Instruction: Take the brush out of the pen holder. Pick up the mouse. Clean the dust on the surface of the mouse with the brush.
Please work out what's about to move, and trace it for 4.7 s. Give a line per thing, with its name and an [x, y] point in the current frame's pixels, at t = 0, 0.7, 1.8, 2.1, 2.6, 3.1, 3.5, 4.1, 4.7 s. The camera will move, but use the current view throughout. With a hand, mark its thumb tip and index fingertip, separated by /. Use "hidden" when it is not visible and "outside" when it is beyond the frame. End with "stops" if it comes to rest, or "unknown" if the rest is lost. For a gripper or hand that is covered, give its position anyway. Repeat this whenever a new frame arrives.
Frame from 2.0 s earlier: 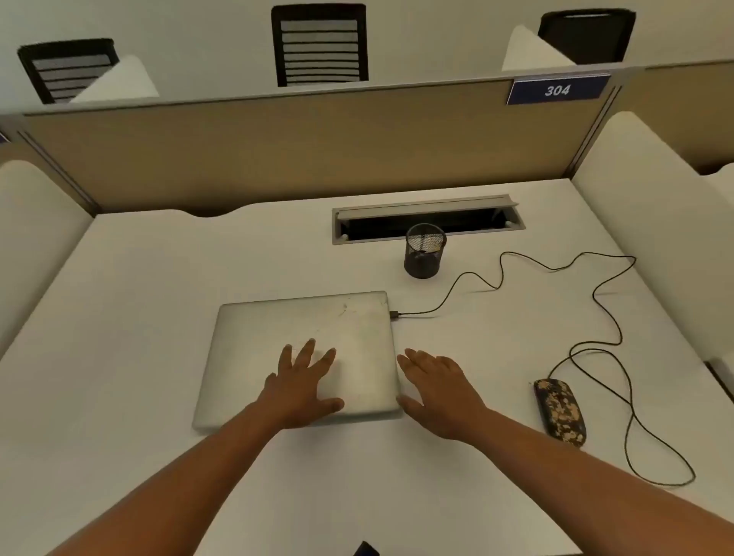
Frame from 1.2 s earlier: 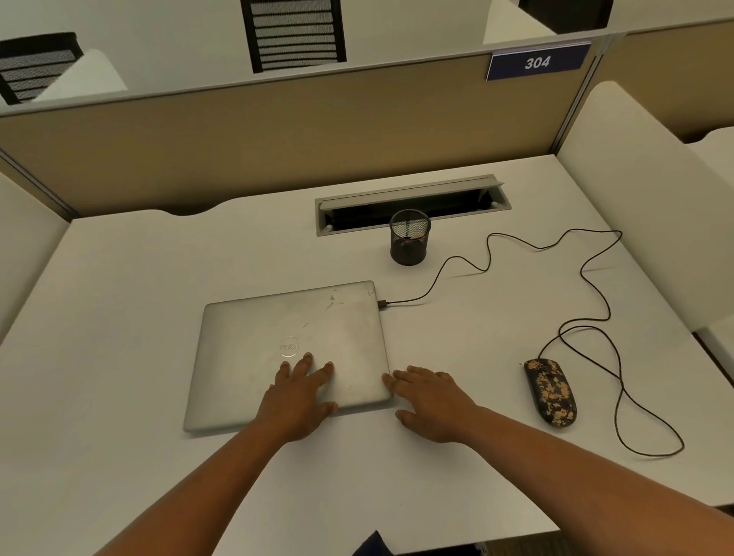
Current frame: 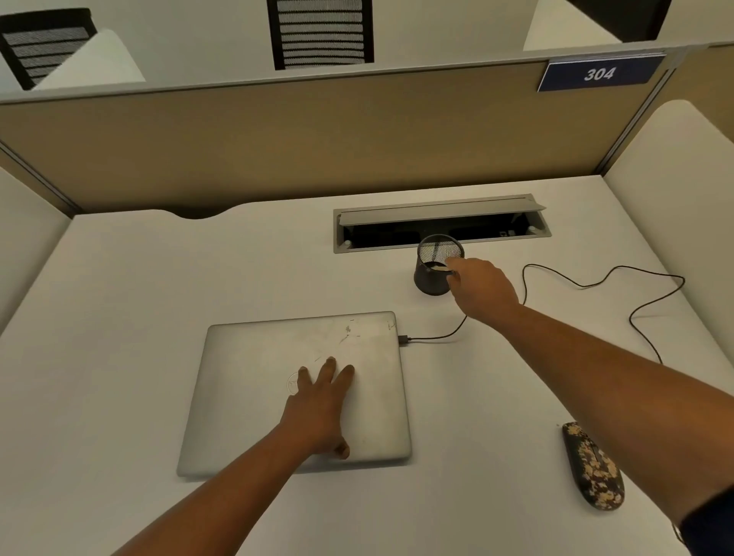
small wooden-handled brush: [443, 268] [477, 270] [690, 511] outside outside outside outside outside outside
black wired mouse: [593, 465] [593, 465] [593, 465] [593, 465] [599, 468] [599, 467] [651, 518] outside outside
left hand: [346, 451]/[347, 363] [344, 455]/[347, 372] [552, 528]/[542, 426] outside/[584, 422] [622, 535]/[577, 398] [620, 529]/[585, 404] outside/[660, 453] outside outside
right hand: [452, 275]/[450, 262] [490, 276]/[483, 268] outside/[728, 533] outside outside outside outside outside outside

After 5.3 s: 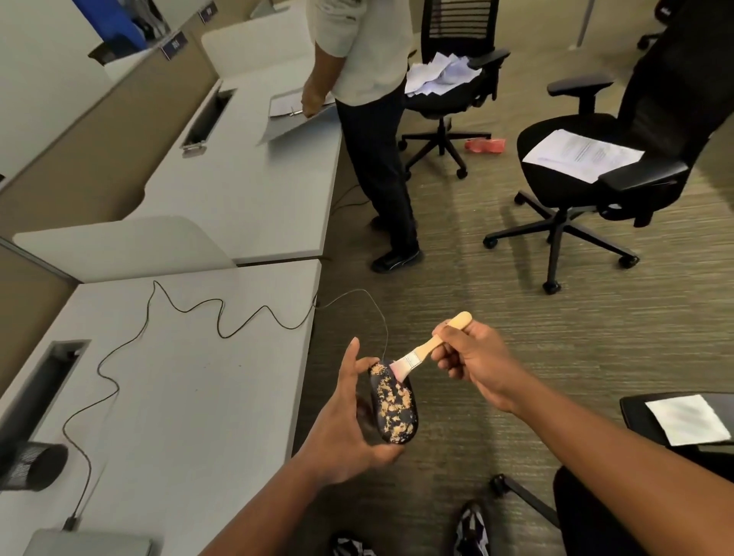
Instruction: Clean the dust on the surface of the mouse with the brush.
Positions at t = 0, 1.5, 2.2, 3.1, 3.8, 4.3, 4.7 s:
small wooden-handled brush: [431, 345] [439, 346] [441, 356] [440, 360] [441, 368] [443, 373] [445, 374]
right hand: [438, 329]/[432, 334] [448, 334]/[438, 338] [449, 339]/[439, 349] [445, 347]/[438, 351] [446, 353]/[440, 359] [448, 360]/[441, 363] [452, 359]/[444, 365]

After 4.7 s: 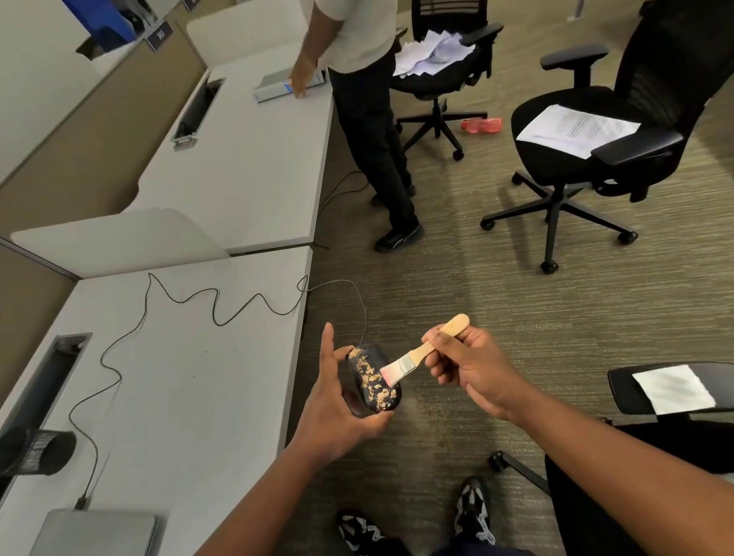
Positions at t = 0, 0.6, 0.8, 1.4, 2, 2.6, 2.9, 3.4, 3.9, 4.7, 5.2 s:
small wooden-handled brush: [424, 350] [420, 356] [426, 351] [408, 358] [397, 373] [385, 381] [395, 377] [396, 364] [414, 352] [410, 374] [398, 375]
right hand: [431, 335]/[424, 341] [424, 344]/[419, 348] [429, 338]/[423, 342] [409, 350]/[406, 353] [392, 366]/[395, 377] [379, 377]/[381, 387] [391, 372]/[392, 380] [395, 353]/[392, 357] [417, 337]/[414, 343] [418, 378]/[406, 379] [394, 377]/[386, 374]

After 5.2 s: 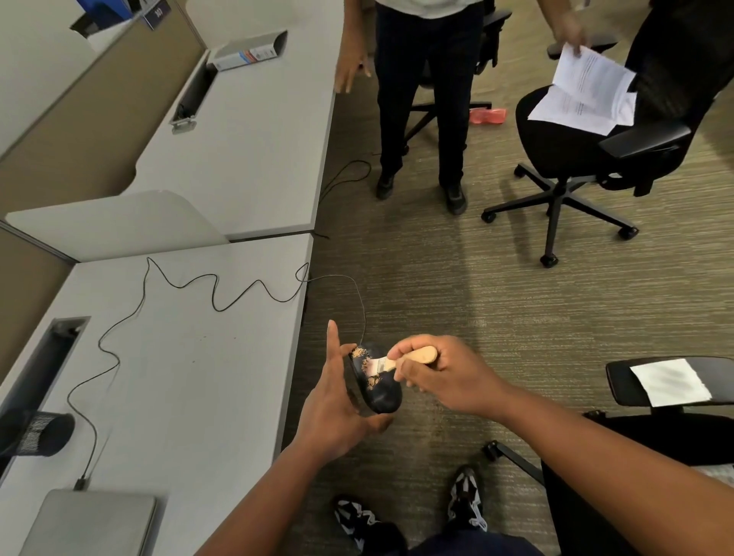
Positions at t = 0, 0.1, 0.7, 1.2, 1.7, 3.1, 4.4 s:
small wooden-handled brush: [400, 362] [401, 362] [418, 347] [396, 359] [413, 329] [409, 330] [417, 329]
black wired mouse: [376, 379] [376, 379] [374, 374] [378, 377] [378, 381] [390, 386] [391, 381]
right hand: [397, 364]/[389, 361] [400, 368]/[390, 364] [418, 354]/[408, 345] [400, 354]/[391, 355] [416, 327]/[407, 327] [415, 327]/[408, 326] [419, 318]/[413, 323]

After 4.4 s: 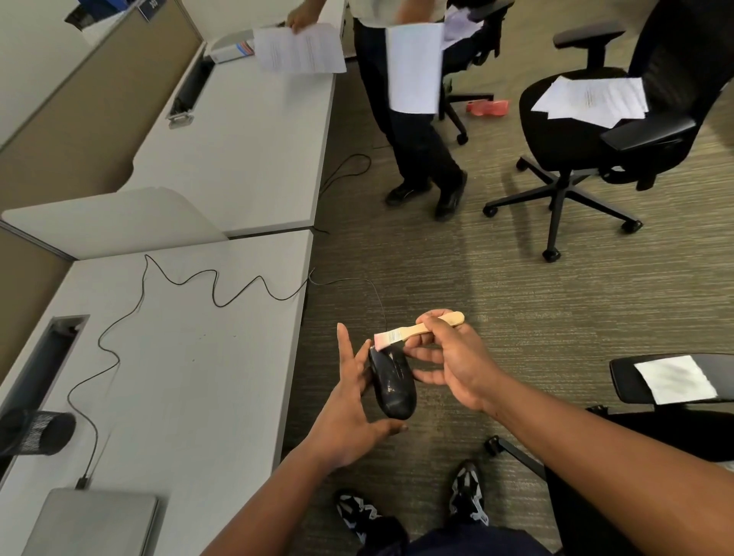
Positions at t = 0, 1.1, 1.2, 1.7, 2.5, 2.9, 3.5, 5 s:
small wooden-handled brush: [419, 329] [411, 329] [410, 328] [400, 331] [406, 351] [405, 355] [405, 366] [420, 352]
black wired mouse: [392, 382] [389, 386] [389, 386] [386, 382] [374, 375] [372, 370] stops
left hand: [402, 428]/[337, 329] [402, 428]/[338, 329] [402, 428]/[338, 330] [398, 427]/[333, 326] [393, 422]/[329, 322] [392, 417]/[352, 332] stops
right hand: [421, 318]/[414, 322] [416, 315]/[407, 322] [415, 317]/[405, 324] [402, 326]/[396, 329] [408, 351]/[403, 352] [412, 362]/[403, 360] [415, 372]/[403, 373] [427, 359]/[414, 356]

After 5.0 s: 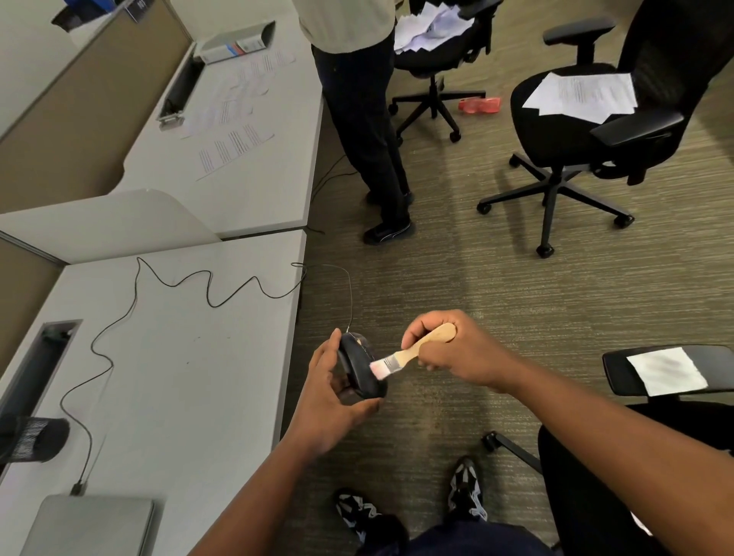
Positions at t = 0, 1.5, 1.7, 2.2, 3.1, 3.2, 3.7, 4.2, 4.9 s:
small wooden-handled brush: [413, 350] [392, 334] [394, 346] [396, 335] [404, 335] [407, 328] [416, 314] [413, 329] [421, 322]
black wired mouse: [362, 366] [379, 380] [378, 380] [385, 386] [387, 389] [387, 389] [386, 388] [389, 395] [392, 396]
left hand: [382, 414]/[345, 334] [391, 429]/[339, 326] [389, 428]/[338, 326] [395, 428]/[340, 326] [394, 434]/[345, 329] [395, 435]/[346, 330] [395, 443]/[378, 345] [398, 449]/[381, 354] [400, 446]/[384, 353]
right hand: [420, 356]/[406, 354] [394, 333]/[387, 333] [395, 337]/[390, 344] [396, 327]/[392, 333] [407, 323]/[402, 329] [409, 318]/[404, 324] [416, 308]/[414, 311] [412, 325]/[409, 328] [422, 314]/[418, 317]

